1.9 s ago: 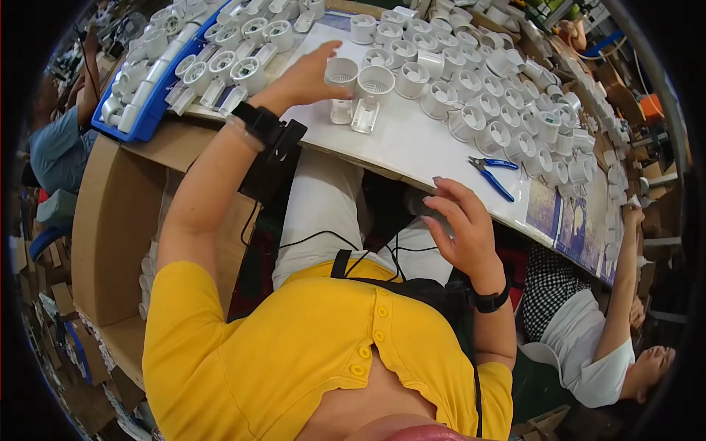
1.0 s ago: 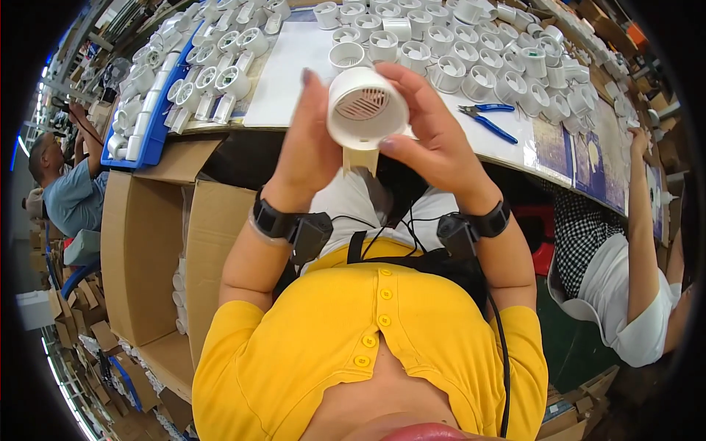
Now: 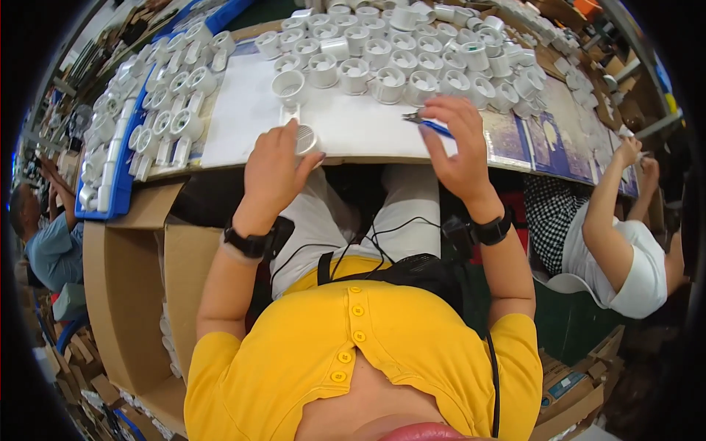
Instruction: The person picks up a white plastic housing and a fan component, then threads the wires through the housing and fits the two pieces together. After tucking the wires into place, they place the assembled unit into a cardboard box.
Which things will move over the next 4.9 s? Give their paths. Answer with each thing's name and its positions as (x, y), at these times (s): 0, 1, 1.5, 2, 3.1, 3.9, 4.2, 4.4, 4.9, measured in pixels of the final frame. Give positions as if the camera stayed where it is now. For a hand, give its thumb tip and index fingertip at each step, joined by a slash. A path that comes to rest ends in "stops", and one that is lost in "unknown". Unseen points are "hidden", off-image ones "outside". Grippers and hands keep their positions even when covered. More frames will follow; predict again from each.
white plastic housing with grille and handle: (303, 140) (308, 160) (298, 133) (334, 139) (307, 116) (317, 116) stops
white fan component with wires: (388, 85) (387, 86) (398, 63) (382, 94) (374, 156) (373, 131) (367, 131) (370, 140) (375, 162)
left hand: (310, 139)/(296, 119) (275, 144)/(308, 142) (252, 121)/(306, 112) (280, 115)/(329, 115) (261, 109)/(310, 100) (276, 101)/(308, 91) (275, 98)/(298, 79) (295, 115)/(302, 78) (316, 151)/(304, 85)
right hand: (423, 133)/(425, 114) (397, 95)/(378, 66) (423, 58)/(392, 53) (395, 96)/(377, 76) (355, 141)/(356, 133) (354, 141)/(346, 134) (347, 137)/(336, 129) (351, 139)/(338, 128) (351, 147)/(336, 138)

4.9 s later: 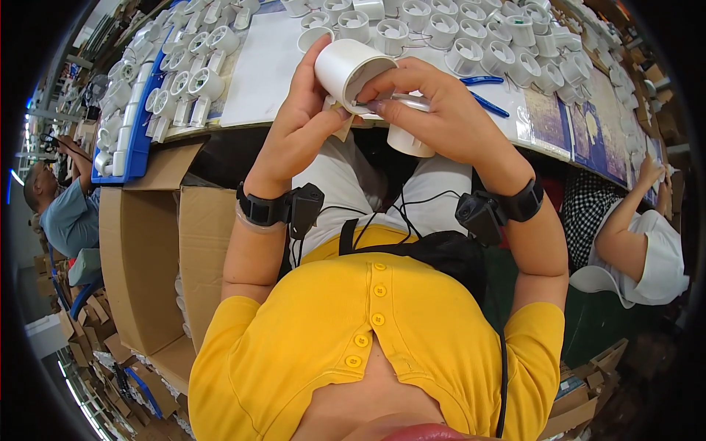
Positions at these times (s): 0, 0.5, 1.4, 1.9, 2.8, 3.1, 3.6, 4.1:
white plastic housing with grille and handle: (352, 75) (347, 77) (342, 80) (342, 84) (336, 83) (348, 84) stops
white fan component with wires: (410, 130) (402, 131) (398, 122) (398, 128) (390, 89) (398, 90) (397, 113) (404, 105)
left hand: (343, 114)/(332, 41) (341, 109)/(320, 36) (336, 111)/(315, 38) (334, 114)/(318, 42) (327, 109)/(309, 41) (333, 113)/(331, 55) (349, 109)/(327, 54) (344, 108)/(331, 53)
right hand: (384, 112)/(367, 100) (383, 111)/(368, 97) (379, 109)/(368, 98) (378, 112)/(363, 104) (365, 112)/(351, 101) (373, 115)/(358, 104) (376, 125)/(374, 89) (378, 114)/(377, 101)

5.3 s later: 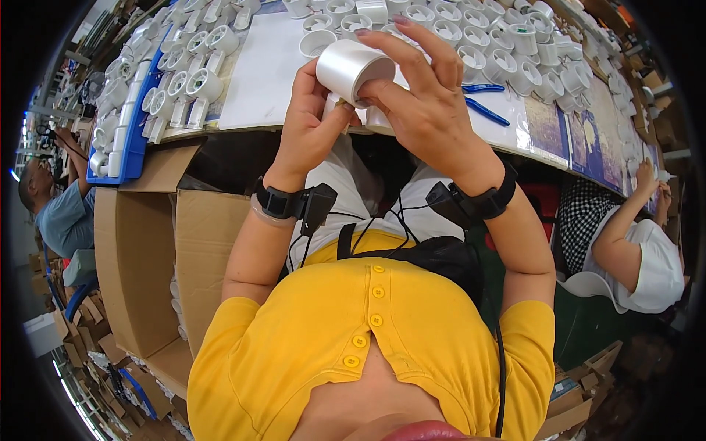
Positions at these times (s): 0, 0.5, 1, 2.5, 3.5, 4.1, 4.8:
white plastic housing with grille and handle: (353, 73) (367, 64) (369, 69) (408, 88) (412, 86) (415, 88) (409, 115)
white fan component with wires: (378, 118) (397, 112) (398, 107) (461, 109) (432, 78) (429, 79) (424, 103)
left hand: (347, 102)/(334, 58) (365, 87)/(361, 59) (371, 87)/(362, 65) (406, 108)/(402, 84) (406, 106)/(395, 93) (399, 106)/(400, 101) (397, 140)/(394, 131)
right hand: (378, 93)/(375, 91) (386, 81)/(385, 81) (389, 87)/(383, 78) (457, 126)/(455, 73) (434, 97)/(412, 60) (438, 95)/(403, 65) (430, 133)/(405, 90)

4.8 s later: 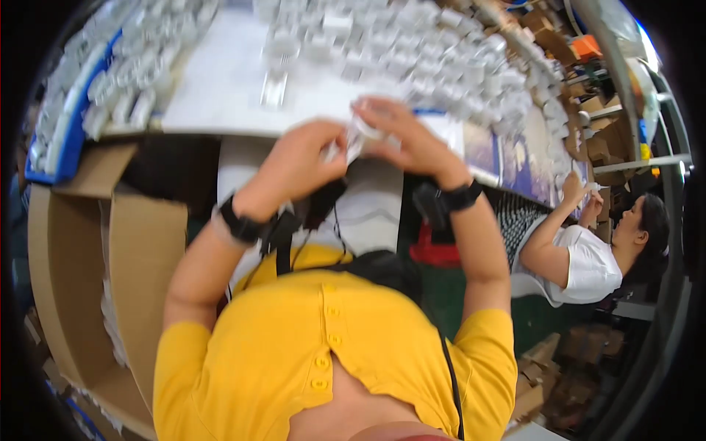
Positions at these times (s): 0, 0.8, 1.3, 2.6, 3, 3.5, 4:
white plastic housing with grille and handle: (355, 135) (372, 164) (374, 172) (345, 149) (340, 143) (341, 153) (335, 158)
white fan component with wires: (370, 125) hidden hidden (353, 123) (349, 121) (345, 128) hidden
left hand: (342, 158)/(339, 149) (363, 110)/(385, 112) (367, 120)/(390, 121) (342, 117)/(350, 107) (343, 118)/(343, 106) (350, 159)/(346, 115) (347, 188)/(344, 129)
right hand: (371, 152)/(354, 111) (389, 128)/(364, 107) (389, 133)/(361, 119) (373, 151)/(374, 147) (379, 151)/(385, 149) (371, 144)/(372, 157) (368, 142)/(363, 153)

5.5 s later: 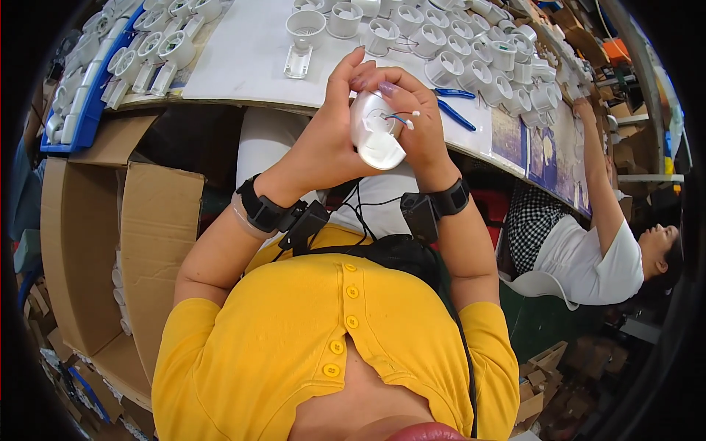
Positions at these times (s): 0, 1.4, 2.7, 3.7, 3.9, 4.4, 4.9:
left hand: (385, 149)/(364, 53) (398, 135)/(390, 74) (402, 140)/(391, 84) (398, 142)/(387, 82) (403, 149)/(376, 78) (399, 142)/(371, 56) (397, 143)/(376, 62)
right hand: (387, 88)/(363, 90) (400, 89)/(390, 76) (412, 103)/(412, 90) (396, 101)/(384, 87) (415, 86)/(391, 75) (394, 88)/(368, 84) (393, 88)/(369, 86)

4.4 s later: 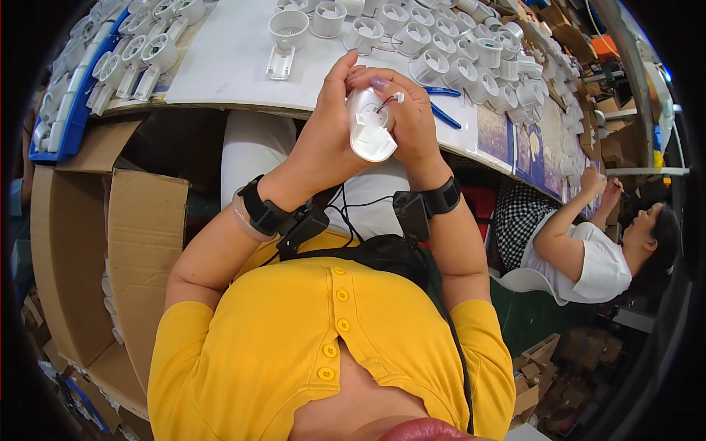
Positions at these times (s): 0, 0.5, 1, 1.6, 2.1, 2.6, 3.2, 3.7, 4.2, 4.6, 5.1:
white plastic housing with grille and handle: (370, 119) (370, 121) (369, 123) (364, 116) (364, 118) (354, 109) (385, 92) (394, 103) (390, 81) (406, 78) (386, 67)
white fan component with wires: hidden hidden hidden hidden hidden hidden hidden hidden (406, 78) (411, 44) (392, 37)
left hand: (384, 141)/(355, 54) (382, 142)/(360, 60) (381, 146)/(357, 66) (384, 143)/(361, 79) (389, 147)/(361, 90) (372, 126)/(351, 72) (393, 117)/(384, 51) (372, 79)/(388, 54) (385, 106)/(392, 48) (393, 110)/(392, 39) (399, 70)/(386, 27)
right hand: (378, 86)/(352, 83) (378, 86)/(354, 85) (373, 87)/(352, 88) (387, 95)/(373, 88) (383, 96)/(375, 100) (384, 71)/(369, 69) (417, 74)/(404, 59) (422, 78)/(408, 56) (501, 85)/(484, 56) (390, 128)/(429, 49) (424, 64)/(411, 31)

